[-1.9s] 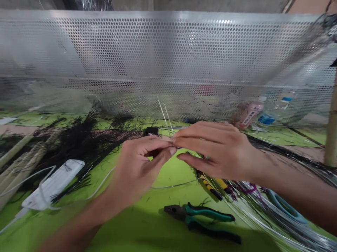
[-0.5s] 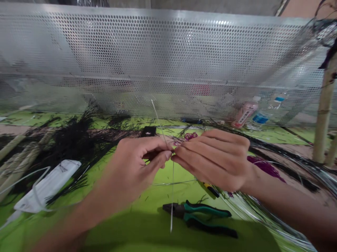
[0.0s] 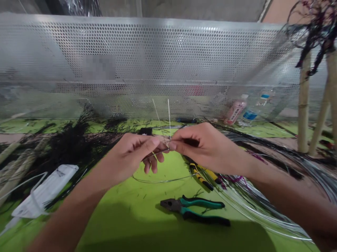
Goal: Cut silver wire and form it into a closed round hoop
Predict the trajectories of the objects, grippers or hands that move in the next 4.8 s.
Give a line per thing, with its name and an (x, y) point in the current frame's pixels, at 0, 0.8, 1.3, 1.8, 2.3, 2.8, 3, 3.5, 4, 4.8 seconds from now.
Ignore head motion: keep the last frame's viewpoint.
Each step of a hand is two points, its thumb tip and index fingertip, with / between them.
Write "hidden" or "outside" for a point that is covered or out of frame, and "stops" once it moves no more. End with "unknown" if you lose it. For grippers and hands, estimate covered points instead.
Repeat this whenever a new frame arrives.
silver wire hoop: (166, 158) (185, 164) (192, 165) (190, 164) (190, 166) (188, 166) (190, 166) (193, 173) (191, 170) (190, 175)
left hand: (166, 142)/(170, 155) (189, 165)/(184, 166) (183, 152)/(187, 149) (193, 158)/(189, 141) (187, 161)/(193, 152) (181, 162)/(180, 165) (184, 160)/(185, 158) (189, 170)/(185, 178) (171, 153)/(172, 159) (182, 168)/(190, 170)
right hand: (170, 145)/(174, 154) (191, 153)/(191, 164) (196, 155)/(198, 166) (195, 152)/(196, 163) (196, 152)/(197, 161) (190, 161)/(197, 171) (190, 158)/(197, 164) (192, 181)/(196, 184) (210, 157)/(211, 162) (200, 171)/(195, 173)

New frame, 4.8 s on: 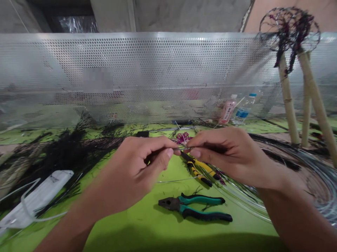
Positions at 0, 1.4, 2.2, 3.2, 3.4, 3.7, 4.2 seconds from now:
silver wire hoop: (180, 160) (180, 164) (184, 157) (179, 156) (178, 154) (179, 146) (185, 150)
left hand: (172, 152)/(180, 156) (158, 162)/(167, 171) (172, 159)/(180, 150) (167, 155)/(175, 146) (171, 149)/(173, 147) (163, 143)/(167, 144) (174, 145)/(179, 134)
right hand: (189, 155)/(185, 158) (183, 164)/(186, 170) (188, 157)/(188, 163) (184, 151)/(180, 154) (183, 146)/(178, 148) (189, 138)/(187, 142) (190, 142)/(188, 153)

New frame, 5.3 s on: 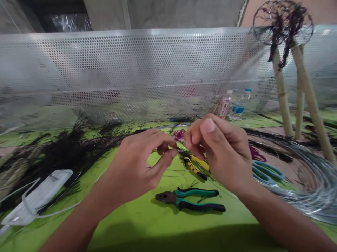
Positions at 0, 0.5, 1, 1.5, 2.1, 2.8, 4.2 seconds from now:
silver wire hoop: (180, 153) (172, 152) (173, 154) (165, 154) (172, 162) (168, 158) (168, 157)
left hand: (174, 151)/(177, 152) (164, 145)/(172, 141) (167, 149)/(171, 146) (166, 141)/(161, 156) (170, 152)/(166, 165) (165, 141)/(160, 158) (164, 157)/(157, 168)
right hand: (205, 121)/(199, 147) (173, 150)/(178, 149) (174, 148)/(176, 150) (177, 151)/(173, 161) (174, 157)/(178, 164) (179, 152)/(178, 150) (176, 154)/(178, 164)

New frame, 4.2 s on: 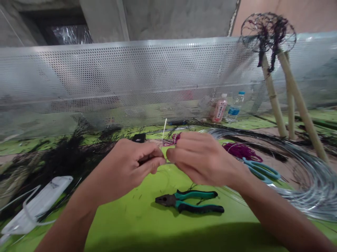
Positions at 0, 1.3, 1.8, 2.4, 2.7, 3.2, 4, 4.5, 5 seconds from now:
silver wire hoop: (166, 160) (167, 154) (168, 154) (164, 151) (151, 142) (169, 152) (154, 140) (162, 150) (156, 148)
left hand: (162, 160)/(156, 170) (162, 160)/(161, 161) (161, 143)/(158, 147) (165, 142)/(158, 156) (149, 132)/(148, 135) (164, 155)/(163, 155) (154, 129)/(150, 142) (154, 145)/(153, 150) (151, 137)/(149, 149)
right hand: (173, 157)/(175, 166) (180, 129)/(170, 138) (182, 159)/(188, 170) (167, 127)/(159, 131) (154, 162)/(156, 154) (176, 149)/(188, 161) (154, 119)/(148, 132) (172, 135)/(180, 148) (165, 148)/(161, 155)

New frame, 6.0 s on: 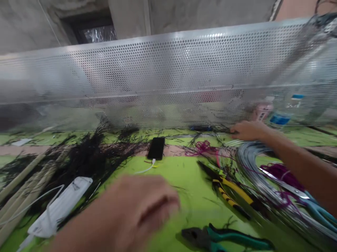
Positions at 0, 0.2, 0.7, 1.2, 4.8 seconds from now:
black smartphone: (156, 148) (156, 148) (157, 150) (163, 115) (171, 123)
white charging cable: (134, 174) (134, 174) (100, 191) (111, 181) (110, 195)
right hand: (218, 134)/(217, 132) (174, 145)/(168, 139) (156, 153)/(151, 149) (167, 118)/(156, 116) (172, 129)/(173, 127)

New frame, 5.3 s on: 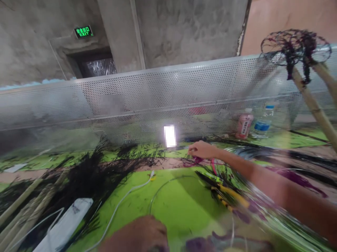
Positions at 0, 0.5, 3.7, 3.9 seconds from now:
silver wire hoop: (190, 206) (183, 208) (188, 175) (200, 154)
left hand: outside (175, 248)/(176, 248) (166, 129)/(166, 131) (163, 125)/(170, 132)
right hand: (186, 154)/(187, 153) outside (217, 140)/(214, 147) (222, 132)/(218, 141)

